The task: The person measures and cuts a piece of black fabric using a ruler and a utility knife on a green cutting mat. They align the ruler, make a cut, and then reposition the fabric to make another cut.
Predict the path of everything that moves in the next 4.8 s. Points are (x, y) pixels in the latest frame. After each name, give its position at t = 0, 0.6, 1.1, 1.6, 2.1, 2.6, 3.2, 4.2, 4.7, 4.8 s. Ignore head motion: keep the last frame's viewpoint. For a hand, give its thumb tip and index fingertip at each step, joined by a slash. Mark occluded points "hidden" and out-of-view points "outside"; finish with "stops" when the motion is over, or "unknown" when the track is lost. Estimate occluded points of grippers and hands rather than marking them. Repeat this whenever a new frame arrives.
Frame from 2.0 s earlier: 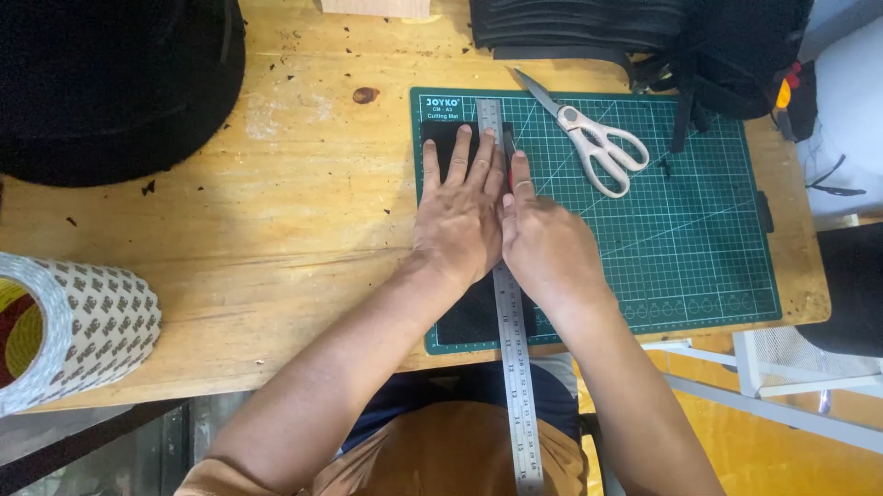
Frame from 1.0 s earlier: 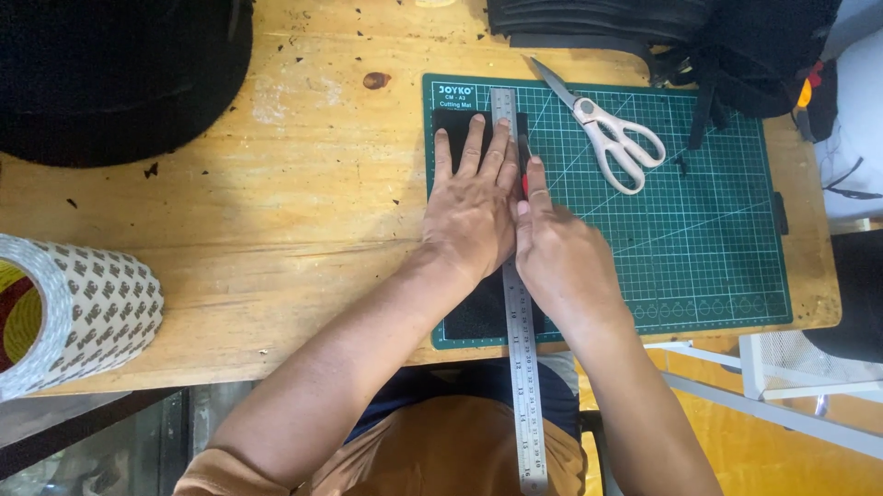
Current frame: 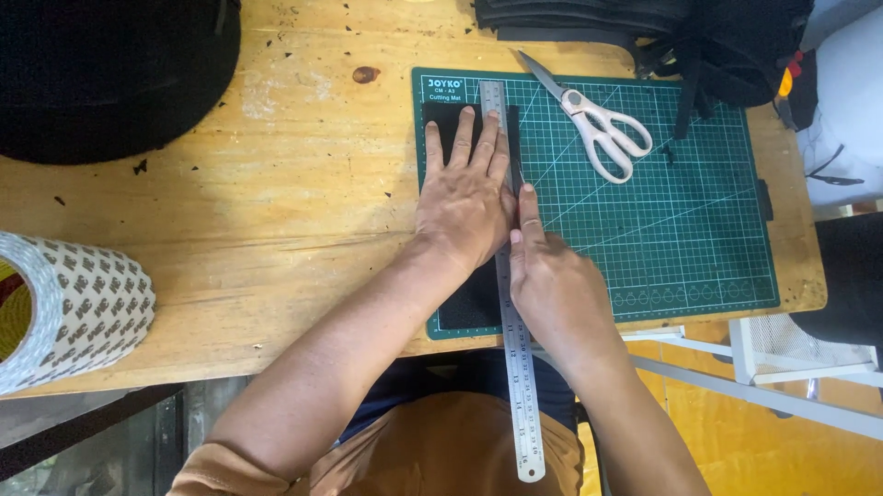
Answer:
red utility knife: (520, 214) (520, 232) (524, 253) (526, 274) (528, 289) (528, 303) (530, 323) (532, 345) (533, 354) (532, 355)
right hand: (516, 241)/(527, 191) (520, 261)/(533, 211) (521, 284)/(533, 234) (519, 310)/(533, 253) (519, 327)/(534, 270) (522, 342)/(538, 284) (525, 365)/(539, 307) (525, 389)/(541, 334) (525, 399)/(545, 344) (524, 402)/(543, 344)

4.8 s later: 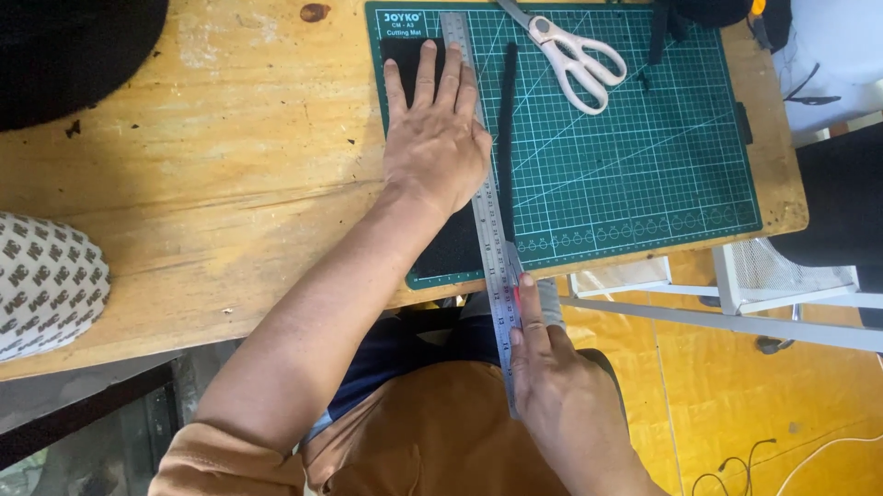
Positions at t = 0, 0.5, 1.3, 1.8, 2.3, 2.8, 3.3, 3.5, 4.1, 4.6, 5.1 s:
steel ruler: (487, 209) (486, 208) (485, 208) (484, 209) (485, 211) (489, 210) (481, 210) (480, 210) (474, 207) (474, 205) (504, 201)
red utility knife: (519, 296) (518, 303) (524, 323) (631, 301) (649, 155) (667, 176) stops
right hand: (513, 342)/(528, 281) (514, 346)/(531, 288) (520, 371)/(535, 309) (630, 344)/(636, 282) (641, 189)/(669, 136) (459, 328)/(438, 278) (416, 347)/(430, 275) (420, 340)/(435, 276) (430, 354)/(428, 288) (430, 364)/(431, 300) (517, 330)/(526, 268)

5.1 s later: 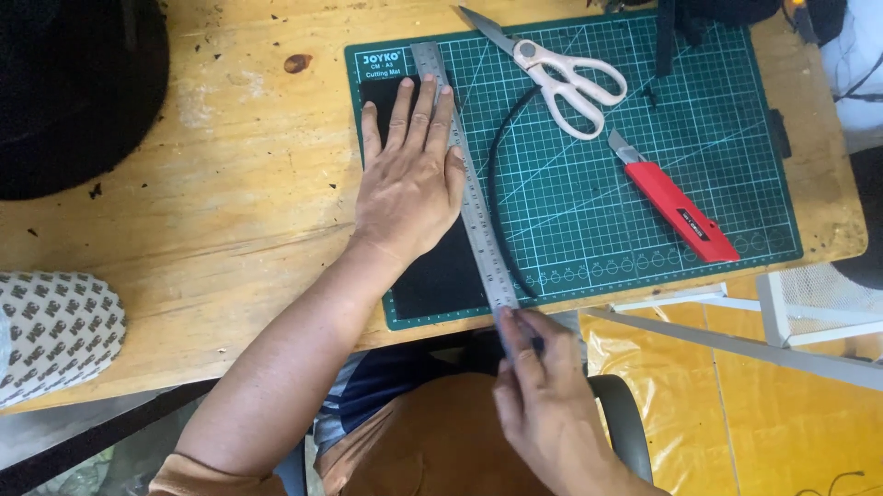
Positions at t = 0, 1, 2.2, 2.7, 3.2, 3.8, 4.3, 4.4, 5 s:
black fabric rectangle: (419, 197) (424, 194) (405, 77) (406, 69) (406, 126) (433, 162) (425, 179) (424, 181) (428, 187)
steel ruler: (481, 241) (569, 187) stops
left hand: (459, 149)/(447, 87) (447, 127)/(424, 77) (374, 91)/(339, 7) (366, 95)/(327, 6) (365, 79)/(338, 14) (408, 103)/(402, 48) (394, 99)/(356, 29) (398, 110)/(331, 19) (453, 184)/(432, 113)
right hand: (501, 371)/(505, 310) (453, 307)/(493, 262) (481, 232)/(492, 178) (483, 221)/(482, 180) (483, 262)/(493, 207) (461, 341)/(467, 276) (445, 355)/(444, 298) (447, 353)/(441, 299) (453, 359)/(446, 309)

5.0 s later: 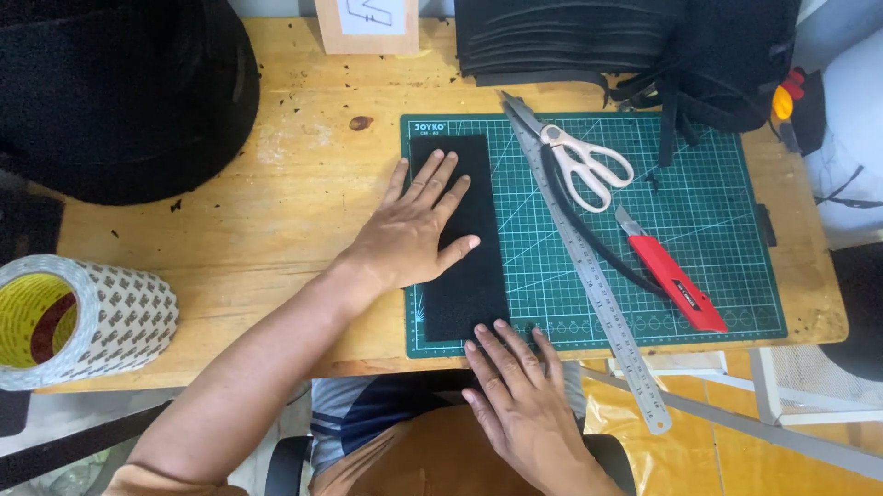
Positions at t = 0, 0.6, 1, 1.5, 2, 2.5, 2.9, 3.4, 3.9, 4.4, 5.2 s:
left hand: (480, 237)/(468, 176) (474, 240)/(467, 172) (457, 232)/(461, 170) (457, 236)/(461, 171) (454, 230)/(448, 157) (450, 228)/(443, 154) (443, 221)/(434, 146) (439, 215)/(431, 144) (445, 193)/(442, 143) (469, 214)/(462, 169) (482, 222)/(478, 163)
right hand: (465, 392)/(464, 344) (437, 377)/(431, 324) (431, 379)/(421, 332) (430, 380)/(416, 336) (433, 378)/(418, 337) (432, 380)/(420, 335) (432, 380)/(417, 338) (431, 382)/(417, 338) (421, 385)/(420, 334) (423, 382)/(422, 334) (417, 384)/(417, 336)

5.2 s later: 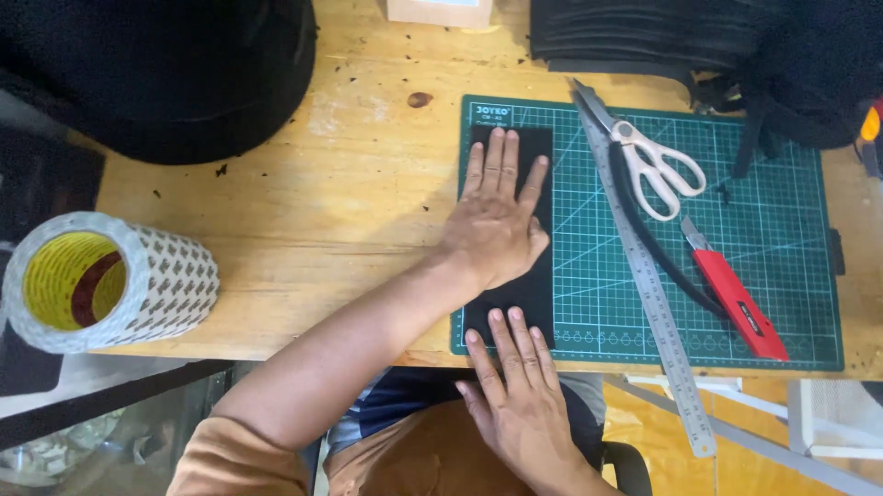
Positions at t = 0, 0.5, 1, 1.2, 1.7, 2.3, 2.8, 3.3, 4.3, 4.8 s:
left hand: (543, 220)/(544, 156) (546, 221)/(544, 157) (550, 220)/(549, 158) (552, 219)/(548, 156) (550, 218)/(548, 156) (549, 217)/(549, 157) (550, 220)/(547, 159) (551, 221)/(550, 160) (521, 206)/(537, 156) (501, 185)/(503, 142)
right hand: (458, 381)/(468, 333) (461, 382)/(467, 334) (464, 382)/(471, 334) (466, 379)/(471, 334) (473, 384)/(482, 339) (469, 384)/(486, 339) (471, 385)/(486, 341) (472, 385)/(487, 341) (470, 390)/(485, 342) (468, 387)/(480, 337)

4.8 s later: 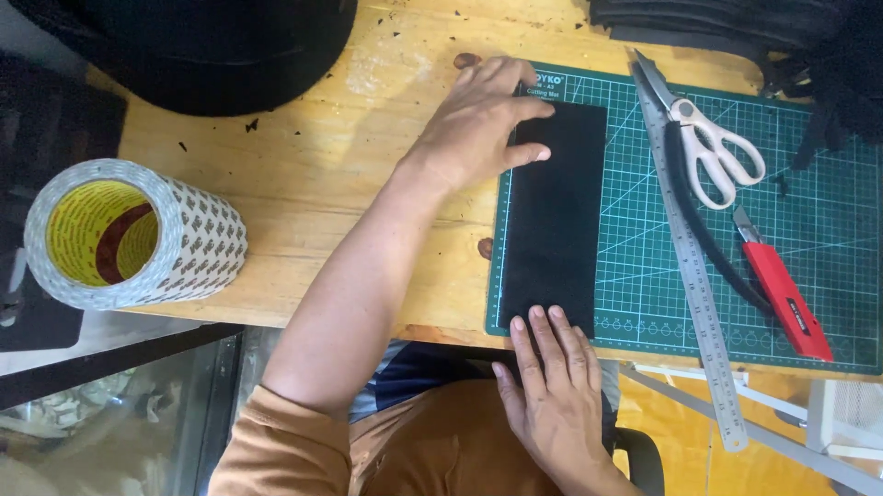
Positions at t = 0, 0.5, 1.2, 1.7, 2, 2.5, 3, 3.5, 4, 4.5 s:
left hand: (546, 160)/(551, 114) (543, 153)/(548, 112) (543, 148)/(547, 110) (545, 146)/(552, 109) (545, 147)/(557, 106) (587, 176)/(568, 130) (592, 192)/(587, 133) (595, 191)/(593, 134) stops

